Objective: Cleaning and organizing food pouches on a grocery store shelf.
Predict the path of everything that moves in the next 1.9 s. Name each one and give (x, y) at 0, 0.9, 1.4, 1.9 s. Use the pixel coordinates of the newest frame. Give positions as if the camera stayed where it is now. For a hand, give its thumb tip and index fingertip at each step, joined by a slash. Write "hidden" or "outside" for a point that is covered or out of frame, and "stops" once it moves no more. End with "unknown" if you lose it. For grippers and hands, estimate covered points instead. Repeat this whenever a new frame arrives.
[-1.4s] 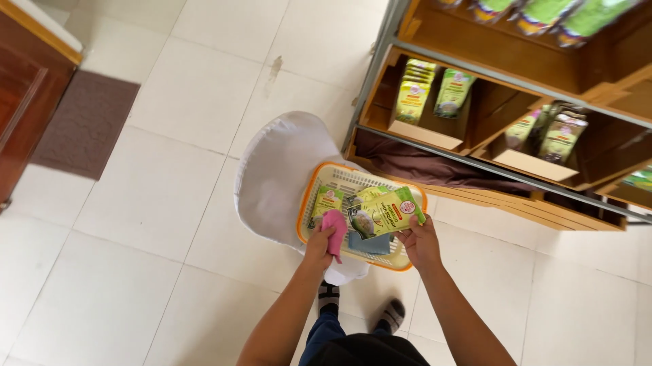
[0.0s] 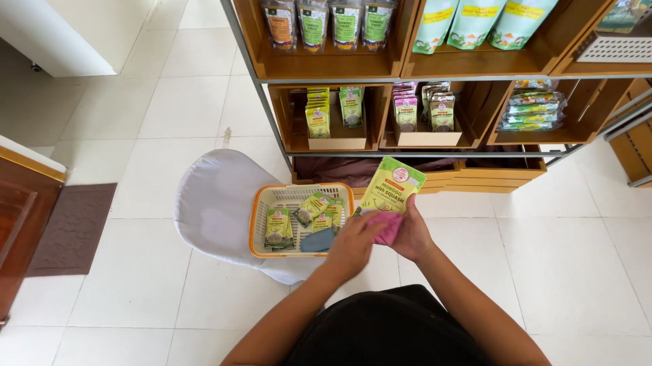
pink cleaning cloth: (385, 226) (421, 189) (363, 195) (371, 206)
left hand: (370, 238)/(386, 222) (404, 206)/(422, 189) (346, 206)/(364, 185) (356, 226)/(364, 205)
right hand: (416, 193)/(375, 196) (436, 196)/(388, 200) (415, 182)/(389, 182) (392, 190)/(362, 193)

